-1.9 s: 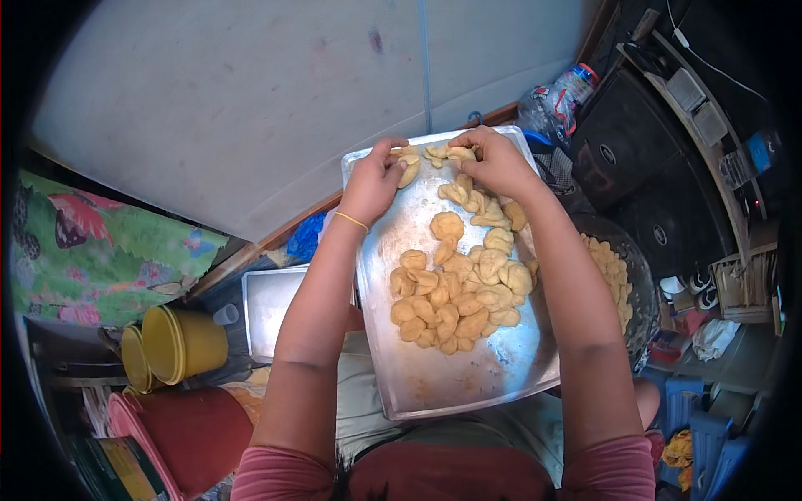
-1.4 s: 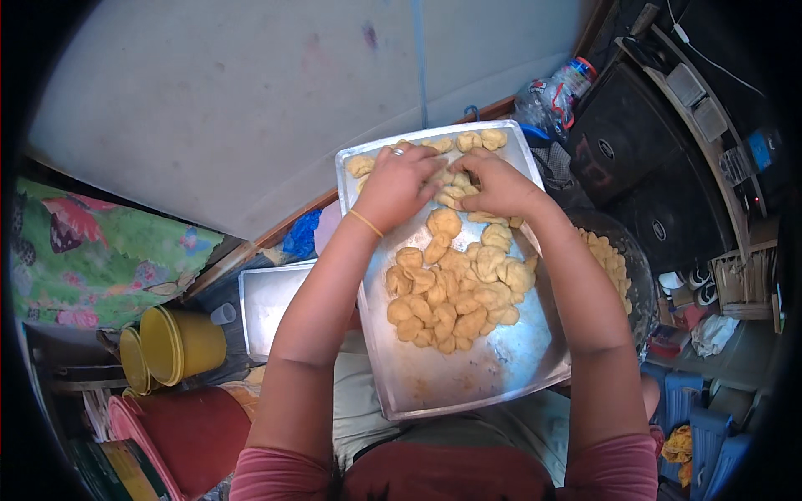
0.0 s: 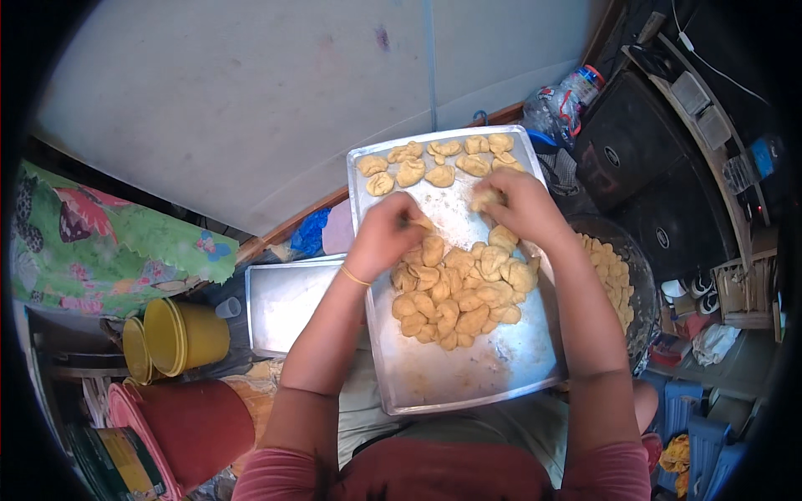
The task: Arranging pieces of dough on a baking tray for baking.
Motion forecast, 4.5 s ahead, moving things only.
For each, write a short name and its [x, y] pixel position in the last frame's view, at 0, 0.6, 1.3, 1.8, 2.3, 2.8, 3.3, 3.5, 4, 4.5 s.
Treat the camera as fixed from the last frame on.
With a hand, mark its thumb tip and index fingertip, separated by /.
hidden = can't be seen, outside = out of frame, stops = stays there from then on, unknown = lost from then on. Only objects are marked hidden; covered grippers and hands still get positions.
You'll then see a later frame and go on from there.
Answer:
dough piece: hidden hidden hidden [500, 235] [500, 235] [515, 208] [509, 190] stops
left hand: [417, 233]/[414, 221] [416, 215]/[409, 193] [422, 205]/[416, 182] [401, 218]/[399, 200] [447, 210]/[448, 195] [437, 179]/[439, 168] [431, 257]/[434, 240] [420, 292]/[424, 274] [392, 238]/[393, 221] [423, 234]/[430, 214]
right hand: [480, 216]/[475, 193] [417, 217]/[414, 189] [451, 185]/[443, 169] [491, 206]/[494, 187] [484, 192]/[487, 179] [512, 209]/[516, 198] [510, 212]/[513, 193] [479, 268]/[472, 258] [449, 232]/[447, 210] [484, 251]/[482, 238]

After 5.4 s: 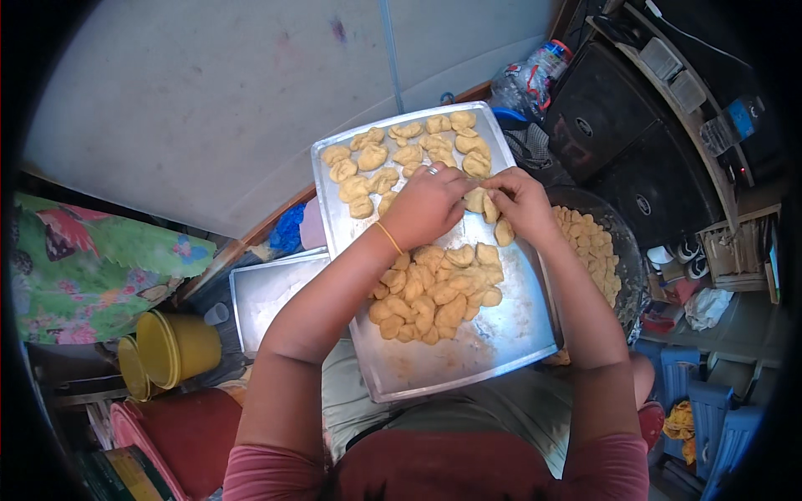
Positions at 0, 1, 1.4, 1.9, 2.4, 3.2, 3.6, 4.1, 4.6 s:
dough piece: [491, 207] [474, 190] stops
left hand: [454, 202]/[469, 192] [367, 257]/[363, 243] [369, 269]/[368, 242] [369, 245]/[368, 224] [404, 240]/[407, 223] [443, 224]/[448, 209] [424, 268]/[426, 251] [366, 270]/[362, 255] [372, 286]/[386, 270]
right hand: [494, 193]/[488, 184] [418, 235]/[422, 214] [405, 262]/[395, 249] [437, 233]/[440, 215] [462, 220]/[465, 201] [490, 209]/[488, 199] [480, 214]/[484, 195] [432, 256]/[428, 234] [434, 281]/[430, 260]

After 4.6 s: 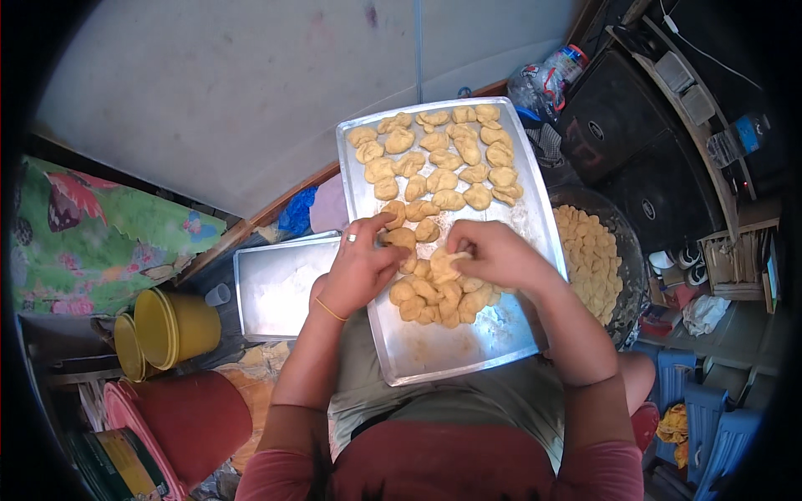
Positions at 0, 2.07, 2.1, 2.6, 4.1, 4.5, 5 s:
left hand: [395, 267]/[411, 251] [472, 234]/[484, 228] [472, 237]/[484, 229] [436, 301]/[435, 277] [448, 243]/[441, 228] [425, 231]/[420, 219] [423, 266]/[423, 242]
right hand: [457, 265]/[455, 245] [528, 219]/[525, 210] [533, 223]/[530, 215] [481, 272]/[482, 259] [507, 222]/[496, 212] [472, 246]/[474, 223] [461, 243]/[456, 226]

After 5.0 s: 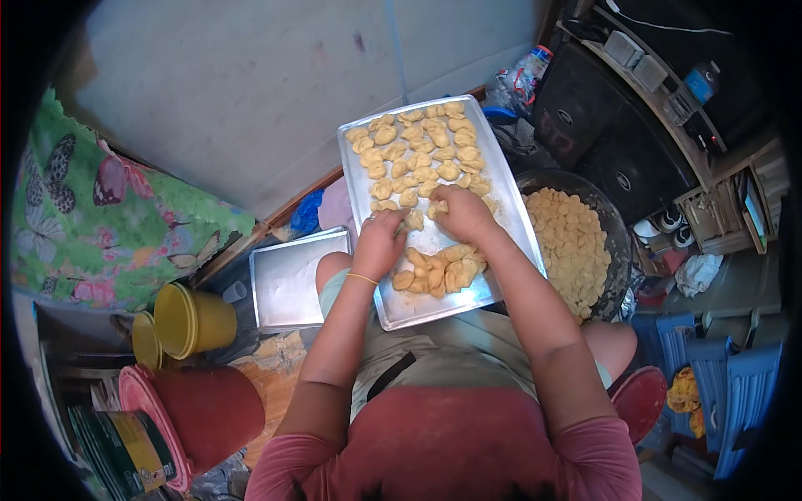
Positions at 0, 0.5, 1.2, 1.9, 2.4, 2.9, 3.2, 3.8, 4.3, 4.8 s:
small handful of dough pieces: hidden hidden hidden hidden hidden hidden hidden [598, 231] [411, 272] [391, 273]
dough piece: hidden hidden hidden [495, 185] [489, 200] stops
left hand: [409, 235]/[408, 216] [441, 220]/[441, 206] [457, 219]/[467, 208] [514, 444]/[528, 487] [446, 221]/[449, 212] [448, 261]/[444, 246] [448, 301]/[440, 259] [598, 235]/[593, 220] [425, 250]/[421, 240] [397, 258]/[395, 243]
right hand: [440, 215]/[435, 203] [475, 213]/[478, 197] [484, 214]/[490, 195] [486, 191]/[488, 180] [485, 213]/[494, 192] [495, 220]/[503, 212] [465, 285]/[475, 251] [612, 235]/[612, 225] [440, 241]/[439, 229] [405, 269]/[400, 249]

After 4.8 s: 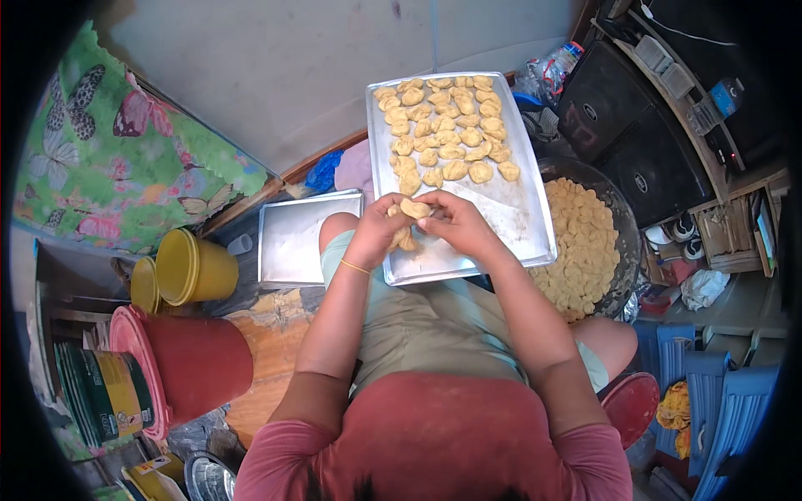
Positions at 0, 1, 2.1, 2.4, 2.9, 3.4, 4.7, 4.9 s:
small handful of dough pieces: [402, 229] [429, 198] [492, 211] [490, 212] hidden hidden hidden hidden
large handful of dough pieces: hidden hidden hidden hidden hidden hidden [561, 277] [585, 273]
dough piece: hidden hidden hidden hidden [439, 223] [419, 222] stops
left hand: [411, 215]/[411, 201] [441, 198]/[433, 179] [484, 207]/[488, 190] [492, 230]/[491, 206] [431, 237]/[435, 224] [420, 235]/[417, 226] [564, 292]/[560, 291] [573, 256]/[577, 268]
right hand: [418, 226]/[415, 206] [464, 200]/[457, 186] [498, 205]/[500, 191] [518, 195]/[521, 189] [483, 208]/[485, 198] [473, 158]/[473, 149] [562, 276]/[566, 267] [592, 269]/[591, 251]

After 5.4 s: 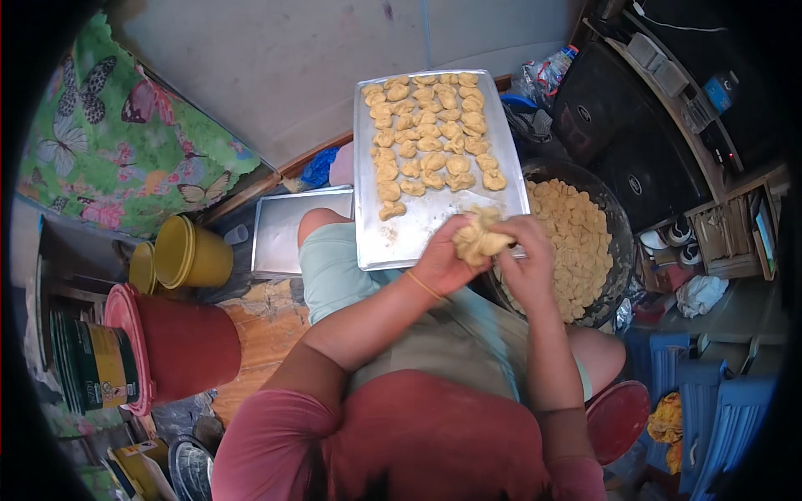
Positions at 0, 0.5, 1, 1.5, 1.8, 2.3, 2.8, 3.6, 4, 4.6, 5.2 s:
large handful of dough pieces: [477, 238] [379, 246] [399, 242] [412, 246] [417, 236] [426, 241] [408, 240] [401, 232] [376, 259] [375, 262] [399, 235]
dough piece: hidden hidden hidden [426, 227] [462, 200] stops
dough piece: hidden hidden hidden hidden hidden hidden hidden hidden [406, 241] [410, 245] [452, 230]
left hand: [470, 214]/[492, 217] [365, 226]/[390, 226] [387, 219]/[412, 218] [408, 222]/[424, 220] [411, 217]/[427, 213] [430, 225]/[441, 219] [410, 222]/[420, 218] [396, 225]/[411, 207] [382, 253]/[391, 223] [384, 249]/[388, 223] [390, 220]/[404, 215]
right hand: [504, 246]/[502, 225] [431, 227]/[417, 206] [445, 209]/[446, 202] [437, 233]/[430, 211] [471, 205]/[472, 197] [494, 203]/[499, 190] [496, 183]/[501, 165] [478, 107]/[486, 89] [406, 253]/[400, 230] [411, 258]/[408, 234] [440, 238]/[444, 220]

